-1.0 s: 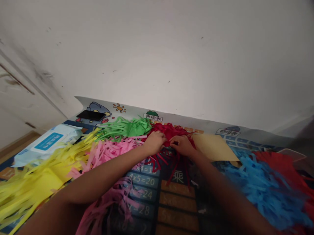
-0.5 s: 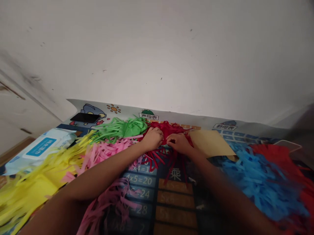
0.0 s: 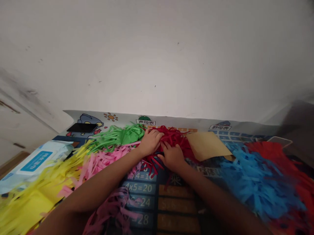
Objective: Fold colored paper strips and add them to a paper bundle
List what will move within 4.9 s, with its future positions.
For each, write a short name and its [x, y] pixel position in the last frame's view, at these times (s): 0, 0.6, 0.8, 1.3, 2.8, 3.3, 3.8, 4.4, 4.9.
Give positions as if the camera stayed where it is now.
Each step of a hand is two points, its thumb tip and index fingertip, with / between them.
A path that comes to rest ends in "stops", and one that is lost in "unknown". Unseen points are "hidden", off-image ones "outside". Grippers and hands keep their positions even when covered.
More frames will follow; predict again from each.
dark red fringed paper sheet: [166, 138] [145, 121] [134, 107] [140, 209] [179, 227] [182, 231] [182, 226] [191, 227] [182, 222]
left hand: [161, 140]/[164, 135] [123, 93]/[128, 90] [115, 86]/[120, 86] outside/[134, 214] outside outside [170, 213]/[167, 218] [174, 228]/[177, 228] [176, 226]/[177, 224]
right hand: [158, 153]/[161, 143] [161, 156]/[166, 155] [162, 158]/[166, 158] [144, 227]/[128, 199] outside [199, 234]/outside [194, 215]/[195, 223] [217, 232]/[214, 218] [194, 234]/[187, 224]

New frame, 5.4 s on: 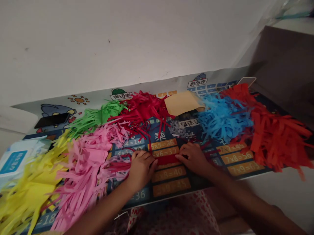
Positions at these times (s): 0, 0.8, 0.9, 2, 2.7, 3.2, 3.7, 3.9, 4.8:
dark red fringed paper sheet: [166, 160] [168, 157] [169, 157] [166, 159] [164, 160] [166, 158] [168, 155] [168, 183] [160, 199]
left hand: [156, 160]/[155, 165] [161, 162]/[163, 160] [162, 159]/[163, 160] [155, 160]/[157, 161] [158, 160]/[160, 161] [156, 158]/[157, 159] [162, 158]/[164, 161] [159, 184]/[166, 182] [155, 188]/[161, 189]
right hand: [176, 155]/[180, 159] [178, 158]/[177, 159] [176, 154]/[176, 155] [176, 155]/[176, 156] [169, 159]/[170, 160] [176, 155]/[177, 156] [172, 159]/[173, 161] [172, 182]/[168, 182] [159, 185]/[163, 179]

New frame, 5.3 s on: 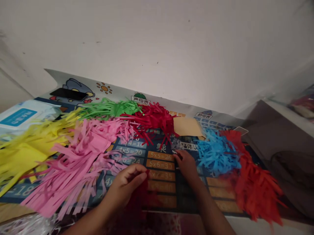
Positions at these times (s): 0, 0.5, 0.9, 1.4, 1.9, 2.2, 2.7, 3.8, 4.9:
dark red fringed paper sheet: [141, 193] [140, 195] [156, 180] [157, 183] [151, 186] [140, 181] [138, 197] outside outside
paper tassel bundle on white string: hidden hidden hidden hidden hidden hidden outside outside [153, 231]
left hand: [146, 174]/[147, 178] [151, 172]/[151, 176] [153, 178]/[157, 179] [154, 181]/[157, 183] [158, 190]/[159, 188] [152, 200]/[155, 198] [151, 229]/[154, 230] outside outside
right hand: [177, 155]/[174, 154] [171, 161]/[169, 162] [160, 177]/[161, 173] [159, 181]/[160, 176] [160, 187]/[160, 189] [159, 196]/[159, 198] [158, 225]/[157, 228] outside outside

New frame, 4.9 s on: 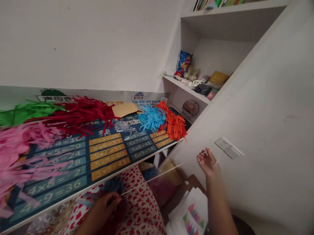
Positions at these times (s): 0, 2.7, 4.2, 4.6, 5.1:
dark red fringed paper sheet: [115, 210] outside stops
pink fringed paper sheet: hidden outside outside [77, 161] [111, 161]
paper tassel bundle on white string: [108, 191] hidden hidden [111, 201] [111, 201]
left hand: [122, 197]/[118, 207] outside outside [56, 189]/[71, 166] [104, 174]/[111, 162]

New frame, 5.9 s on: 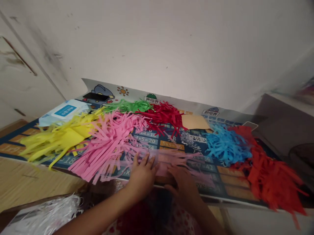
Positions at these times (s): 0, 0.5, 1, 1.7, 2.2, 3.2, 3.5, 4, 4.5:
pink fringed paper sheet: [164, 163] [164, 166] [165, 163] [165, 162] [169, 161] [164, 157] stops
left hand: [157, 173]/[160, 164] [152, 173]/[156, 172] [156, 158]/[153, 163] [156, 152]/[154, 157] [158, 166]/[159, 162] [157, 151]/[153, 156] [156, 152]/[152, 156] [159, 156]/[159, 156] [157, 152]/[158, 154]
right hand: [168, 183]/[167, 171] [177, 173]/[172, 172] [175, 161]/[175, 166] [174, 161]/[174, 167] [185, 170]/[178, 165] [173, 155]/[176, 162] [173, 154]/[176, 163] [175, 160]/[174, 160] [173, 159]/[174, 160]

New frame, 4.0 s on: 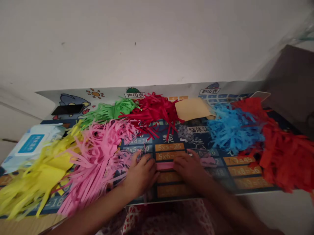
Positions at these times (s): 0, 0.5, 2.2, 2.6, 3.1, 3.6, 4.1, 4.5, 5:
pink fringed paper sheet: [165, 166] [164, 165] [163, 163] [164, 163] [166, 162] [180, 208] [171, 196] [147, 192] [149, 187]
left hand: [157, 169]/[156, 168] [152, 167]/[155, 168] [158, 164]/[159, 165] [153, 162]/[153, 164] [160, 163]/[164, 165] [169, 197]/[179, 195] [170, 190]/[177, 189] [147, 176]/[150, 179] [158, 167]/[158, 169]
right hand: [176, 167]/[174, 168] [173, 166]/[175, 167] [170, 163]/[169, 165] [174, 161]/[175, 162] [171, 161]/[171, 164] [174, 200]/[173, 199] [172, 185]/[175, 184] [183, 150]/[182, 150] [182, 141]/[180, 140]

